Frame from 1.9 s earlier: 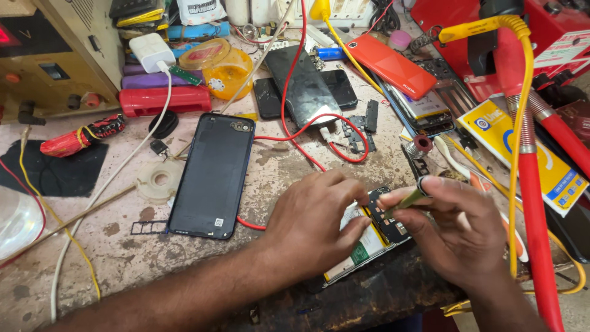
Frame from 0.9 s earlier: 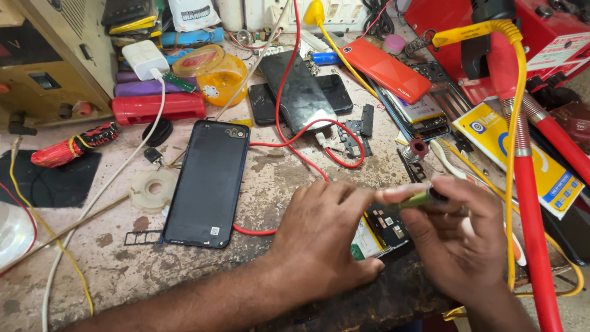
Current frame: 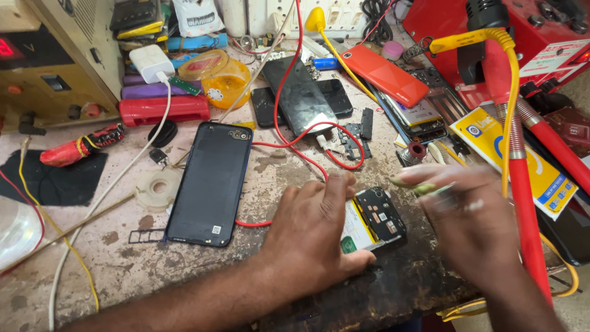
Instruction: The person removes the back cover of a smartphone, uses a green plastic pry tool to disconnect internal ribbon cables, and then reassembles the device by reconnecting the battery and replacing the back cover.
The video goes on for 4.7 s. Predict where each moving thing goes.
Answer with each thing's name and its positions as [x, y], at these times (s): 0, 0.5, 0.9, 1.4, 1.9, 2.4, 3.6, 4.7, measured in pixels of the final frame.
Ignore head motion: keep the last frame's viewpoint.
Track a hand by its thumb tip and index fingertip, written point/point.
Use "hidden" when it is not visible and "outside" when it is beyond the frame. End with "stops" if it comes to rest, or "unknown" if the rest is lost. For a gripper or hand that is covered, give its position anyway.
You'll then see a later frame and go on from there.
green precision screwdriver: [419, 187] [418, 186] [415, 188] [413, 188] [413, 189] [411, 189] [432, 207] [421, 208]
left hand: [369, 263]/[350, 180] [368, 263]/[349, 180] [368, 264]/[348, 181] [366, 265]/[347, 182] [365, 263]/[349, 184] [366, 265]/[351, 185] [367, 265]/[367, 207] [366, 266]/[377, 230]
right hand: [409, 200]/[420, 179] [398, 200]/[459, 172] [396, 199]/[451, 168] [398, 202]/[449, 169] [399, 201]/[449, 172] [396, 202]/[444, 170] [415, 218]/[478, 183] [410, 229]/[446, 191]

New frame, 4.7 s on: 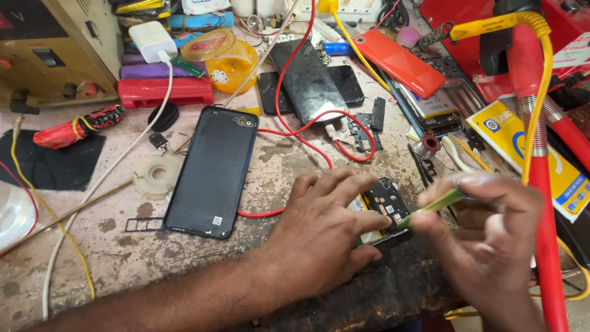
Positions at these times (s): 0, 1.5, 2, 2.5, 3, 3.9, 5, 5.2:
green precision screwdriver: [435, 206] [465, 187] [463, 188] [444, 196] [430, 188] [427, 144] [431, 146] [427, 140]
left hand: [373, 263]/[387, 226] [379, 208]/[374, 204] [336, 174]/[344, 173] [364, 199]/[372, 188] [353, 194]/[368, 185] [383, 260]/[361, 150] stops
right hand: [421, 227]/[463, 189] [440, 197]/[528, 170] [441, 196]/[524, 165] [419, 207]/[495, 180] [409, 201]/[477, 168] [415, 160]/[471, 121] [404, 164]/[454, 117] [420, 156]/[463, 119]

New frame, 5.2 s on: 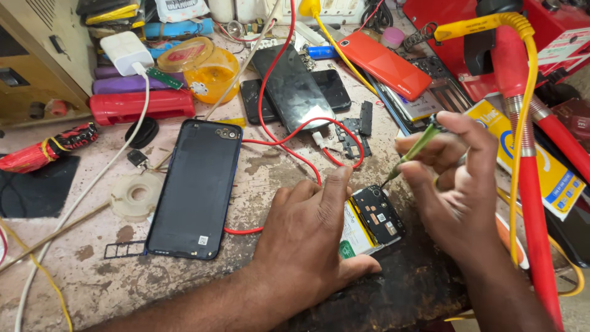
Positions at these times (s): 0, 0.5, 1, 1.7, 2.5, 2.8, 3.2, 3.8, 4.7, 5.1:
green precision screwdriver: [414, 150] [409, 152] [412, 153] [414, 154] [437, 180] [438, 182] [427, 193] [428, 191] [426, 194] [440, 188]
left hand: [376, 274]/[348, 167] [376, 277]/[345, 175] [373, 278]/[343, 171] [375, 227]/[356, 181] [372, 229]/[362, 187] [379, 273]/[361, 194] [379, 273]/[381, 213] [377, 272]/[380, 224] [388, 269]/[386, 213] [390, 263]/[387, 209]
right hand: [408, 167]/[449, 129] [396, 178]/[438, 128] [392, 179]/[443, 125] [401, 171]/[462, 127] [417, 196]/[479, 155] [410, 203]/[477, 160] [417, 211]/[464, 167] [406, 205]/[461, 161] [414, 210]/[471, 163] [426, 203]/[488, 161]

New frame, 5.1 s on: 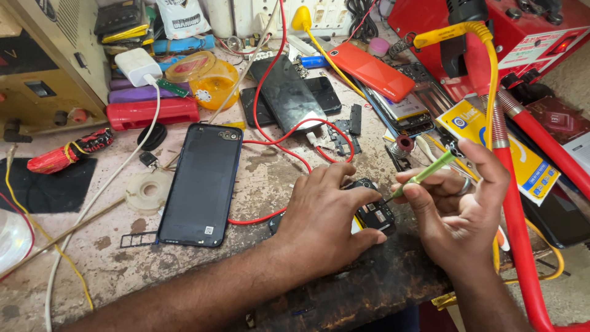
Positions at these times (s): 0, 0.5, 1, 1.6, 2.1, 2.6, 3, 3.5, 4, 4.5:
green precision screwdriver: [422, 175] [426, 175] [428, 178] [424, 181] [417, 184] [417, 182] [429, 176] [434, 179] [438, 190] [433, 192]
left hand: [379, 245]/[375, 196] [380, 228]/[375, 193] [338, 175]/[341, 176] [381, 241]/[375, 214] [380, 243]/[374, 219] [379, 233]/[376, 214] [385, 235]/[382, 202] [387, 234]/[383, 201] [328, 176]/[328, 173] [352, 197]/[356, 191]
right hand: [411, 190]/[462, 148] [411, 187]/[470, 150] [413, 191]/[465, 149] [398, 198]/[456, 157] [418, 191]/[455, 155] [405, 203]/[453, 153] [414, 192]/[473, 148] [415, 194]/[477, 152] [418, 203]/[481, 165] [406, 210]/[474, 171]

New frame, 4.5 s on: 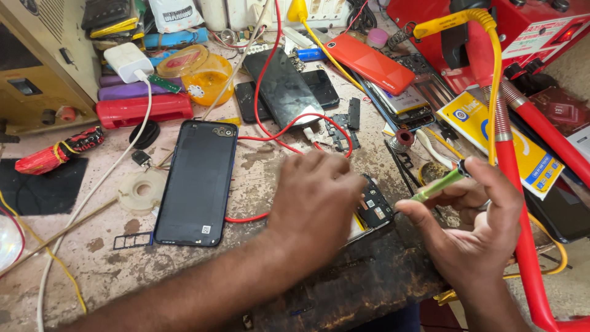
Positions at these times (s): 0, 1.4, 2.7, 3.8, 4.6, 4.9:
green precision screwdriver: [432, 188] [426, 187] [412, 143] [405, 159] stops
left hand: [349, 195]/[353, 188] [377, 241]/[376, 212] [329, 177]/[335, 179] [370, 225]/[362, 206] [365, 209]/[362, 207] [344, 196]/[362, 172]
right hand: [404, 207]/[475, 166] [406, 209]/[458, 159] [397, 159]/[448, 106] [398, 172]/[436, 127] [397, 175]/[439, 124] [391, 183]/[441, 130]

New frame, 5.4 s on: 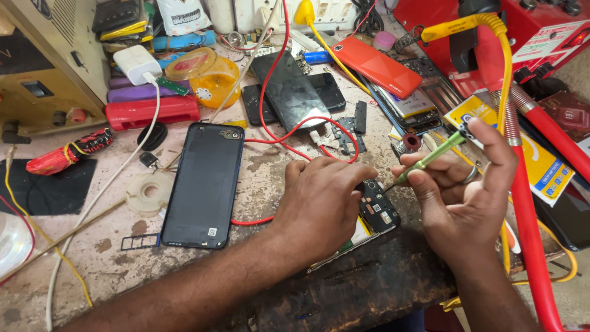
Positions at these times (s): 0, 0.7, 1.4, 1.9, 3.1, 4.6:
green precision screwdriver: [427, 160] [406, 160] [389, 166] [376, 163] [388, 159] [407, 147]
left hand: [355, 198]/[373, 174] [337, 176]/[341, 162] [338, 177]/[347, 175] [338, 186]/[347, 188] [337, 191]/[347, 190] [358, 186]/[346, 184]
right hand: [414, 174]/[472, 127] [390, 178]/[445, 133] [378, 181]/[425, 139] [366, 183]/[401, 139] [373, 175]/[416, 131] [390, 163]/[442, 114]

